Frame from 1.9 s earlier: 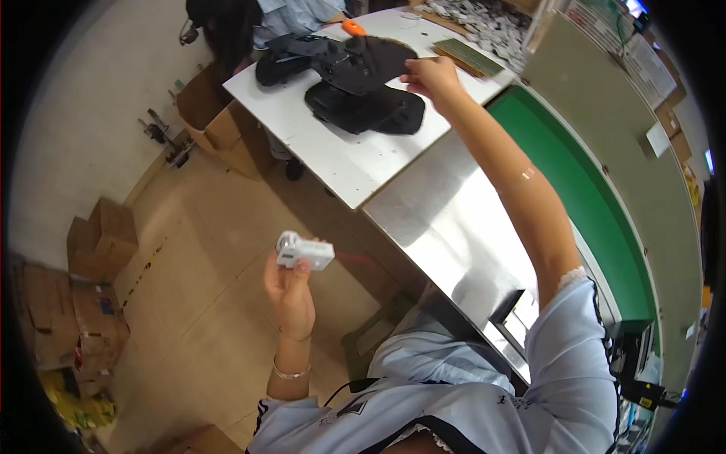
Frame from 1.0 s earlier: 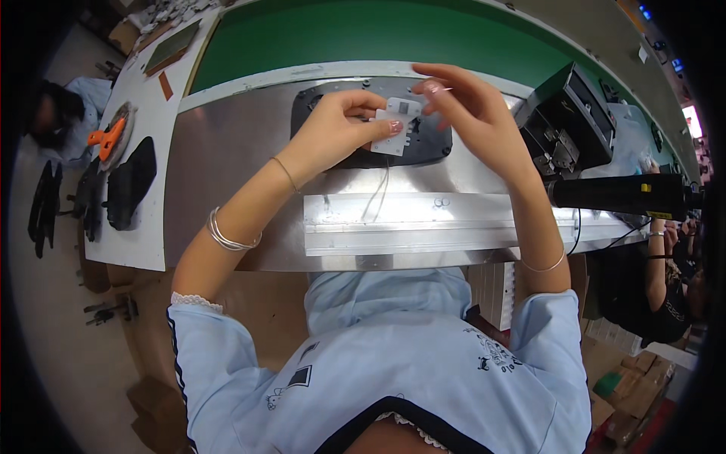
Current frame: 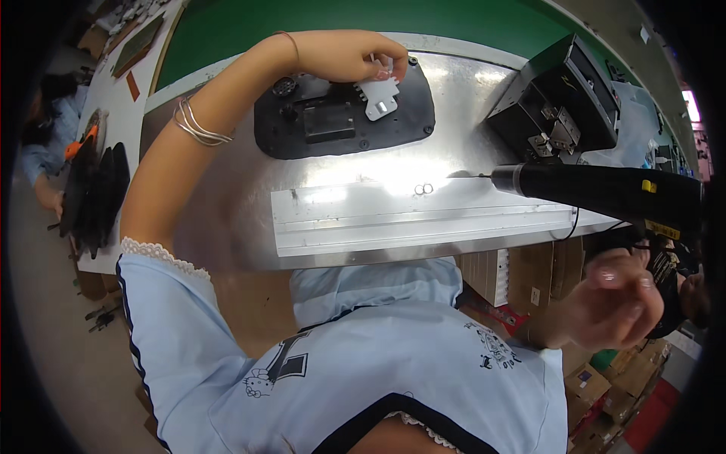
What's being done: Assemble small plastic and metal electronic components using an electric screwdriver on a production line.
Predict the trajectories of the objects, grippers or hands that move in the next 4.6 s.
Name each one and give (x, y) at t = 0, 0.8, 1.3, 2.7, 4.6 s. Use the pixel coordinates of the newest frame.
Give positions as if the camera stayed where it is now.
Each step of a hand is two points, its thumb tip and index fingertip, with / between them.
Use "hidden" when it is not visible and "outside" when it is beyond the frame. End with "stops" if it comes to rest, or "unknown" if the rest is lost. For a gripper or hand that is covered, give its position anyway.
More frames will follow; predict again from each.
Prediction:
white plastic module with wires: (379, 96) (380, 84) (408, 135) (403, 84) (382, 87)
left hand: (386, 73)/(395, 77) (399, 65)/(403, 72) (422, 108)/(412, 82) (375, 32)/(370, 44) (377, 110)/(375, 87)
right hand: (631, 311)/(644, 278) (645, 255)/(658, 228) (383, 151)/(426, 75) (384, 92)/(419, 71) (636, 293)/(675, 262)

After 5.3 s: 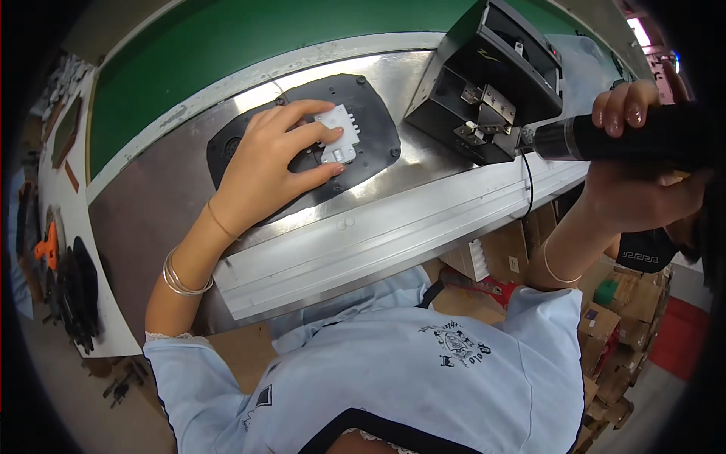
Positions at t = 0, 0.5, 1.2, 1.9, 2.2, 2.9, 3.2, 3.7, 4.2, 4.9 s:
white plastic module with wires: (338, 134) (336, 137) (336, 136) (341, 131) (342, 132) (345, 132) (345, 131) (348, 131) (364, 141) (364, 141)
black electric screwdriver: (624, 136) (596, 104) (650, 99) (645, 74) (640, 67) (613, 65) (627, 63) hidden hidden (610, 79)
left hand: (335, 168)/(330, 140) (333, 168)/(330, 141) (336, 168)/(332, 142) (337, 163)/(333, 136) (338, 164)/(334, 137) (343, 166)/(337, 140) (341, 162)/(335, 135) (346, 161)/(343, 129) (543, 51)/(532, 40) (344, 102)/(351, 75)

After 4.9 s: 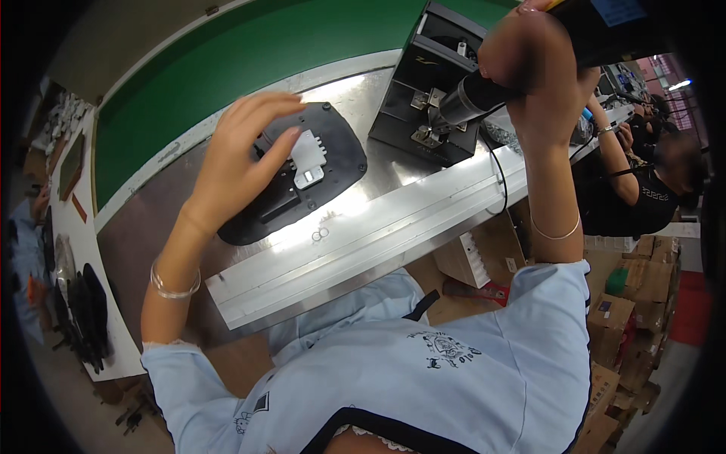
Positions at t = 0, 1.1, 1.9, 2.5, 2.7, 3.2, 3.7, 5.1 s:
black electric screwdriver: (539, 57) (439, 65) (345, 41) (574, 73) (543, 60) (446, 40) (395, 24) (551, 37)
left hand: (299, 133)/(303, 108) (312, 183)/(305, 163) unknown
right hand: (562, 19)/(553, 17) (440, 19)/outside (297, 9)/outside (578, 34)/(560, 43) (532, 27)/(524, 20) (411, 20)/outside (334, 30)/(337, 7) (490, 25)/(499, 23)

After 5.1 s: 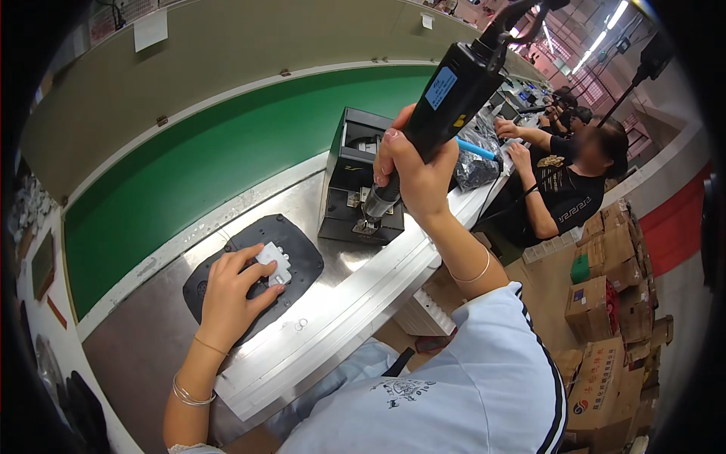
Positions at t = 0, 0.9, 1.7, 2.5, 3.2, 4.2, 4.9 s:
black electric screwdriver: (433, 123) (450, 139) (487, 111) (447, 142) (363, 155) (262, 190) (252, 181)
left hand: (278, 290)/(270, 270) (280, 285)/(272, 267) (281, 288)/(272, 269) (281, 286)/(273, 268) (282, 287)/(266, 257) (288, 283)/(251, 245) (286, 281)/(251, 246)
right hand: (388, 131)/(395, 126) (448, 113)/(436, 92) (446, 101)/(451, 88) (422, 132)/(420, 121) (320, 161)/(318, 139) (246, 186)/(228, 166) (217, 184)/(216, 159)

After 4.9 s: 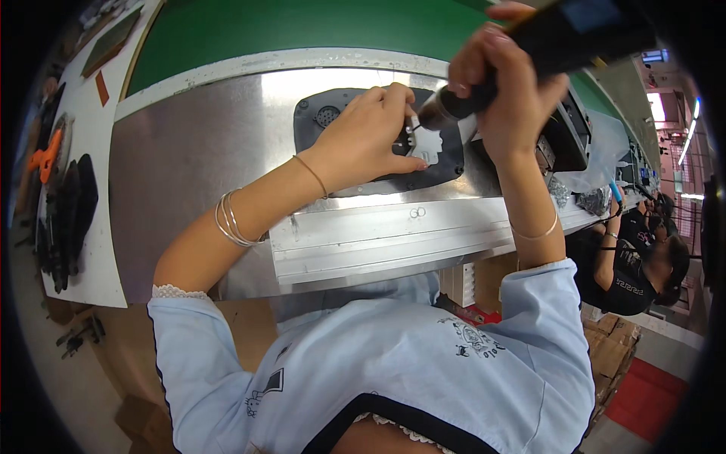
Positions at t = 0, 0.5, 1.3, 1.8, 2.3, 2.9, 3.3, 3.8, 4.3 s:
white plastic module with wires: (427, 141) (437, 139) (428, 138) (429, 143) (431, 144) (170, 89) (152, 53) (136, 52) (117, 52)
black plastic base plate: (379, 140) (379, 140) (379, 140) (379, 140) (387, 134) (178, 110) (150, 78) (119, 69) (119, 69)
black electric screwdriver: (528, 57) (631, 165) (557, 89) (548, 85) (514, 48) (591, 150) (586, 149) (580, 149) (588, 180)
black base plate with green circuit board and white module: hidden hidden hidden hidden hidden (48, 120) (48, 120) (58, 99) (245, 61)
left hand: (420, 162)/(408, 106) (412, 160)/(401, 102) (418, 161)/(407, 102) (420, 166)/(411, 107) (428, 162)/(417, 105) (205, 97)/(167, 71) (172, 58)/(154, 54) (108, 58)/(114, 62) (285, 76)/(296, 64)
right hand: (496, 26)/(495, 7) (635, 140)/(635, 132) (531, 40)/(540, 31) (511, 63)/(511, 48) (468, 39)/(468, 30) (566, 128)/(571, 104) unknown

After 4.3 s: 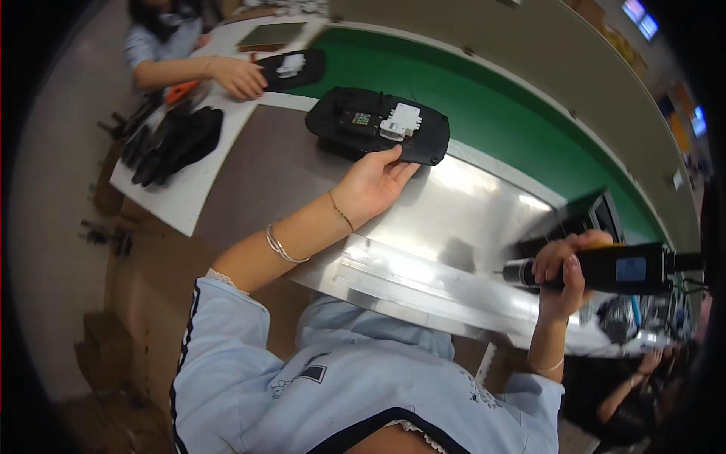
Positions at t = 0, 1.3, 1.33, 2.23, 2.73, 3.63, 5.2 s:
white plastic module with wires: (292, 66) (292, 66) (292, 66) (292, 66) (292, 66) (292, 66) (441, 78)
black plastic base plate: (284, 70) (284, 70) (284, 70) (284, 70) (284, 70) (284, 70) (428, 83)
black electric screwdriver: (590, 270) (624, 279) (624, 278) (613, 257) (611, 294) (616, 343) hidden
black base plate with green circuit board and white module: (378, 125) (477, 208) (477, 208) (461, 232) (456, 224) stops
left hand: (396, 147)/(406, 142) (471, 209)/(498, 203) (472, 212)/(499, 205) (483, 237)/(509, 210) (505, 260)/(504, 254) (582, 267)/(579, 257) (428, 104)/(427, 84)
right hand: (572, 256)/(582, 237) (633, 265)/(638, 248) (632, 264)/(637, 249) (619, 241)/(619, 221) (622, 281)/(630, 262) (622, 335)/(631, 320) (578, 366)/(585, 356)

